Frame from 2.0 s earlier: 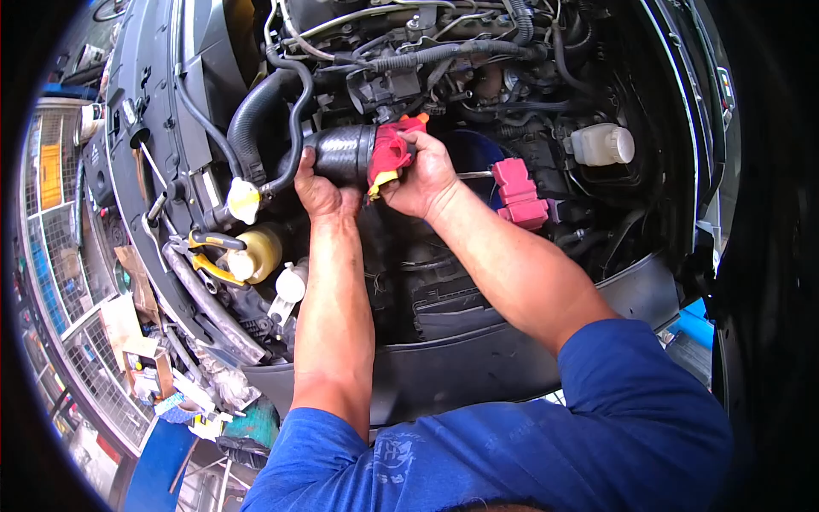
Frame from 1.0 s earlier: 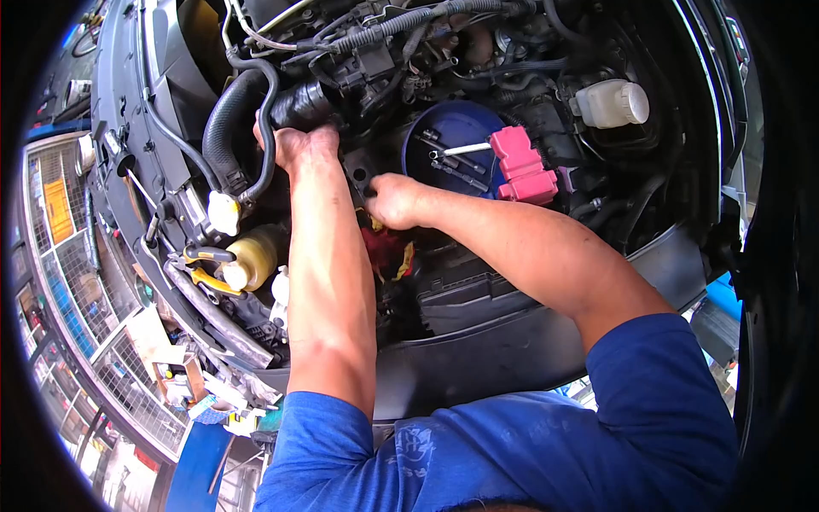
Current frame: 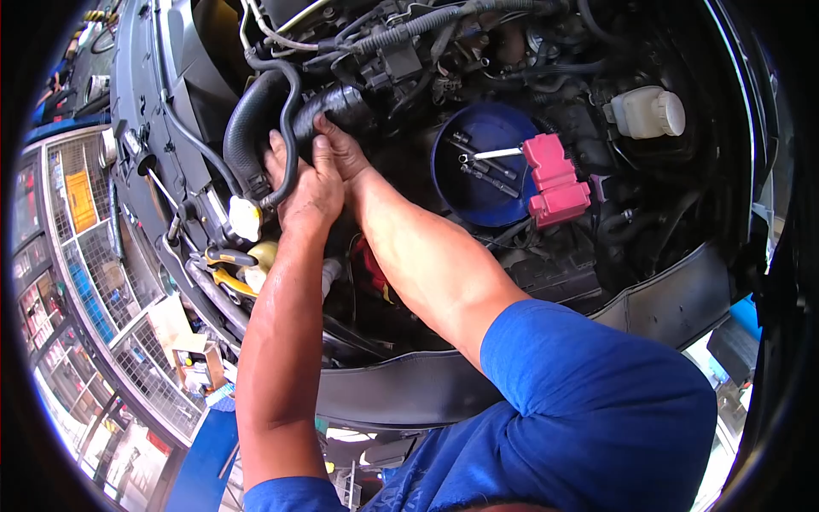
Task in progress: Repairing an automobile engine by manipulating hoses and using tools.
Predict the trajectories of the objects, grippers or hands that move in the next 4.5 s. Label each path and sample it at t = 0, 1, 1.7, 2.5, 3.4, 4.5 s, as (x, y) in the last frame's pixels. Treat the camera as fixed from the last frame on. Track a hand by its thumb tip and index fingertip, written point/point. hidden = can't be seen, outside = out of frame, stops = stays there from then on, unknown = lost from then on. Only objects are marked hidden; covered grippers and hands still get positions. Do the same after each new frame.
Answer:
black rubber intake hose: (328, 110) (347, 116) (346, 116) (354, 110) (336, 107) (331, 102)
left hand: (325, 137)/(275, 132) (305, 122)/(296, 139) (312, 133)/(291, 140) (319, 315)/(289, 281) (363, 132)/(312, 101) (351, 122)/(313, 93)
right hand: (314, 114)/(293, 125) (321, 114)/(304, 129) (348, 122)/(305, 139) (345, 119)/(318, 119) (308, 120)/(302, 128) (305, 111)/(277, 136)

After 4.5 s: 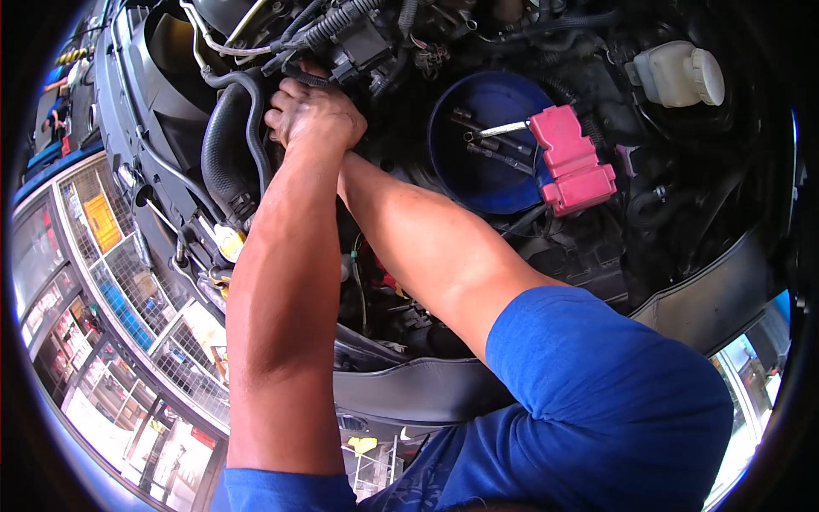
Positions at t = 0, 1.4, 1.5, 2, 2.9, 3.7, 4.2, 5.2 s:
black rubber intake hose: (314, 96) (318, 92) (319, 90) (316, 90) (302, 108) (307, 108) (310, 101) (295, 100)
red, yellow and black rag: (388, 282) (388, 282) (388, 282) (388, 282) (387, 258) (402, 256) stops
left hand: (339, 113)/(294, 89) (301, 116)/(267, 134) (300, 116)/(266, 134) (304, 100)/(279, 117) (433, 256)/(398, 214) (266, 179)/(278, 179) (260, 173)/(276, 173) (348, 111)/(310, 79)
right hand: (287, 111)/(268, 139) (294, 91)/(294, 108) (294, 91)/(294, 109) (296, 132)/(333, 131) (634, 238)/(628, 164) (629, 233)/(620, 165) (627, 228)/(620, 164) (629, 221)/(620, 162)

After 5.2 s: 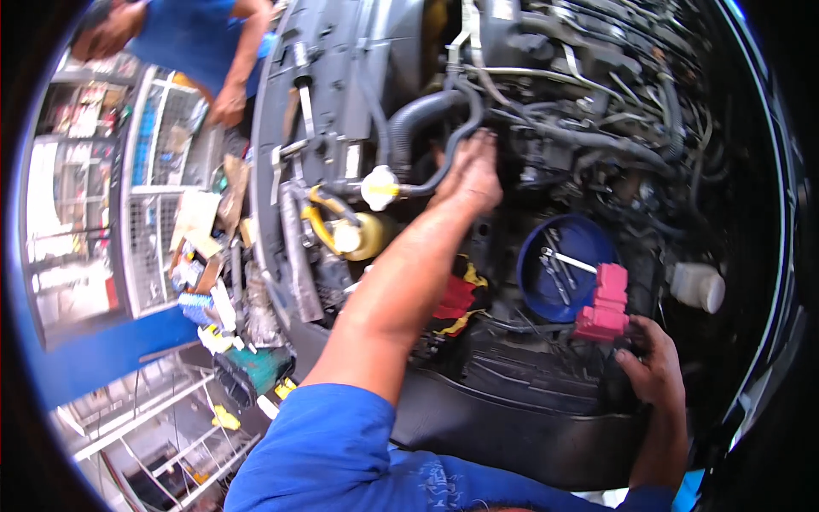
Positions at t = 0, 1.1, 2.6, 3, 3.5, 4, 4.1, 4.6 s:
black rubber intake hose: (471, 138) (485, 147) (481, 154) stops
red, yellow and black rag: (456, 297) (456, 297) (478, 247) (509, 300) (515, 300) (511, 313) (503, 326) (483, 295)
short chrome socket extension: (557, 279) (557, 279) (557, 279) (557, 279) (552, 277) (546, 275) (544, 274) (635, 360)
left hand: (491, 174)/(485, 133) (505, 173)/(492, 141) (484, 238)/(463, 232) (515, 284)/(493, 261) (518, 281)/(500, 260) (530, 281)/(518, 248) (541, 290)/(536, 252) (544, 294)/(537, 283)
right hand: (619, 358)/(632, 320) (623, 359)/(640, 321) (513, 313)/(519, 286) (552, 262)/(553, 261) (544, 260)/(547, 258) (550, 279)/(558, 261) (558, 289)/(563, 273) (629, 369)/(629, 354)

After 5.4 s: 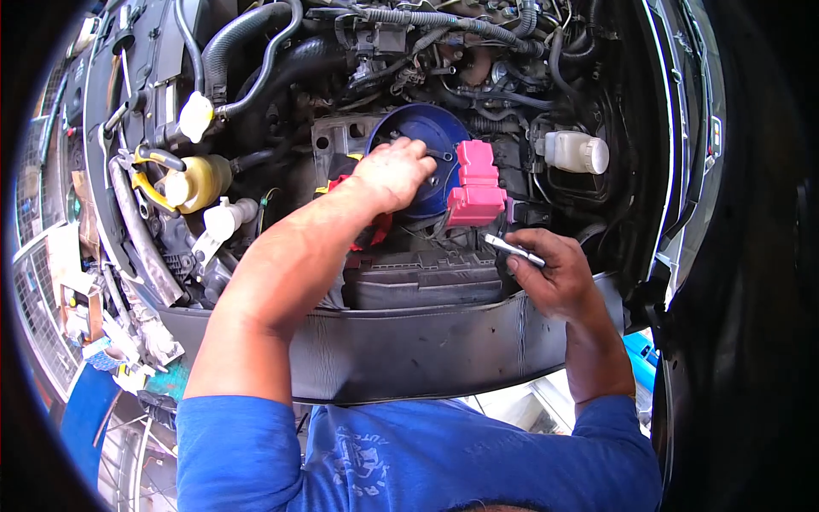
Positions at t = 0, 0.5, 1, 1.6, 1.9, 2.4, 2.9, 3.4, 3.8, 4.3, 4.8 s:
short chrome socket extension: (514, 250) (495, 234) (477, 207) (417, 167) (386, 182) (367, 192) (394, 156) (654, 55) (594, 57) (611, 80) (616, 106)
long dark socket extension: (399, 143) (433, 239) (374, 253) (378, 296) (383, 304) (379, 325) (404, 291) (489, 145) (461, 187) (478, 167) (479, 198)
ratchet wrench with black grip: (105, 147) (105, 147) (105, 147) (111, 134) (82, 138) (239, 184) (322, 234) (326, 228) (335, 247) (293, 214) (110, 157)
chrome deep socket: (116, 116) (116, 116) (116, 116) (137, 102) (113, 106) (339, 228) (363, 186) (373, 223) (372, 269) (373, 235) (414, 240)
left hand: (413, 180)/(424, 168) (437, 244)/(452, 217) (391, 257)/(387, 194) (115, 133)/(112, 131) (88, 141)/(81, 132) (261, 203)/(239, 175) (342, 203)/(357, 196) (360, 247)/(360, 216) (367, 287)/(369, 251) (309, 230)/(304, 213) (114, 154)/(105, 158)
right hand: (515, 262)/(510, 240) (487, 246)/(479, 227) (436, 245)/(423, 206) (403, 184)/(384, 204) (354, 208)/(344, 204) (329, 253)/(336, 210) (363, 196)/(355, 182) (701, 35)/(644, 9) (648, 36)/(603, 35) (650, 66)/(606, 57) (641, 99)/(580, 56)

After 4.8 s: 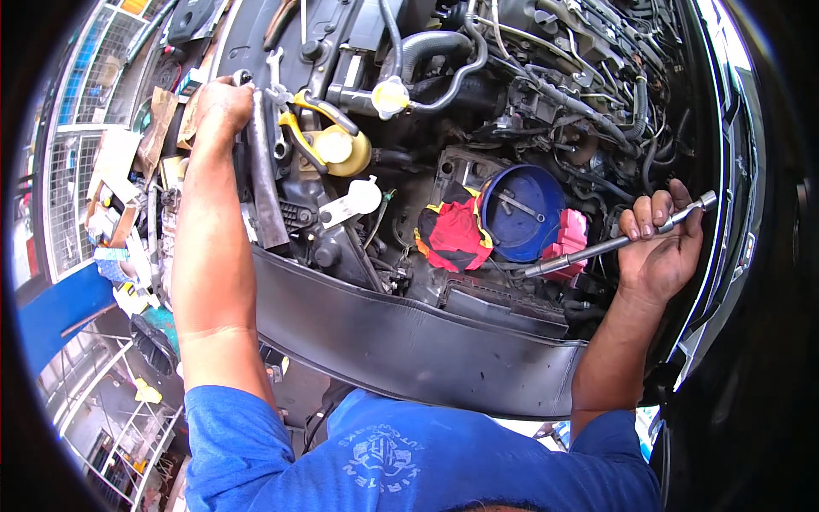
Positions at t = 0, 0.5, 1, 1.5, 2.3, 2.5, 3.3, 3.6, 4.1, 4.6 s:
short chrome socket extension: (686, 212) (684, 212) (682, 235) (669, 247) (661, 240) (661, 240) (658, 236) (655, 232) (658, 236) (704, 156)
long dark socket extension: (592, 251) (618, 238) (626, 253) (618, 265) (606, 260) (604, 260) (602, 257) (596, 254) (601, 253) (627, 151)
chrome deep socket: (537, 269) (577, 247) (588, 259) (585, 268) (573, 265) (572, 266) (566, 261) (558, 262) (564, 258) (566, 147)
left hand: (248, 84)/(232, 83) (241, 74)/(219, 70) (473, 124)/(475, 130) (480, 115)/(492, 86) (485, 107)/(493, 81) (484, 106)/(497, 85) (476, 103)/(493, 81) (478, 103)/(495, 79) (478, 117)/(494, 80) (476, 107)/(488, 81)
right hand: (702, 212)/(677, 177) (690, 215)/(673, 177) (685, 240)/(669, 201) (673, 257)/(655, 219) (663, 247)/(642, 212) (663, 246)/(643, 211) (663, 241)/(642, 206) (660, 238)/(639, 203) (665, 240)/(645, 206) (709, 157)/(695, 120)

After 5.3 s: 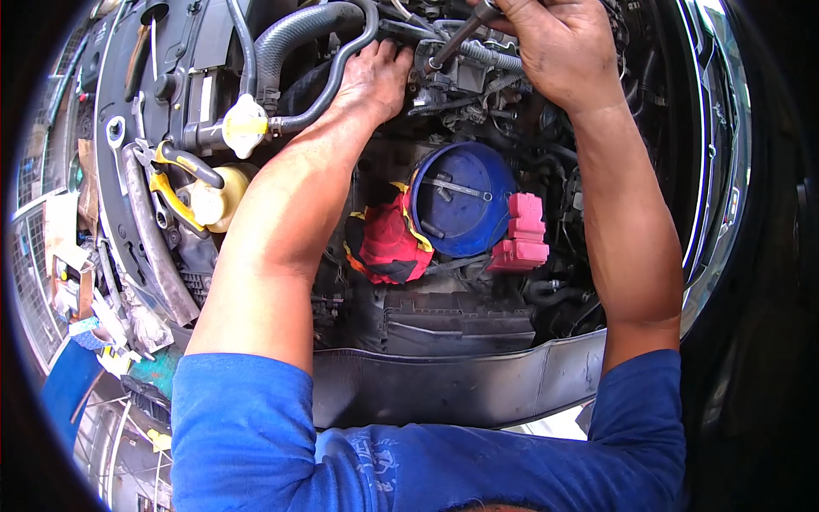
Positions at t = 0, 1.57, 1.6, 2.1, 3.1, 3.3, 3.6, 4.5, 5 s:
black rubber intake hose: (367, 72) (370, 72) (372, 71) (375, 71) (388, 74) stops
long dark socket extension: (463, 33) (490, 15) (490, 14) (480, 9) (489, 13) (482, 11) (475, 10) (474, 21) (477, 20)
chrome deep socket: (438, 60) (448, 50) (448, 50) (444, 40) (440, 44) (444, 41) (437, 42) stops
right hand: outside outside outside outside (505, 19)/outside (512, 17)/outside (498, 6)/outside (493, 21)/(499, 7) (499, 26)/(504, 7)

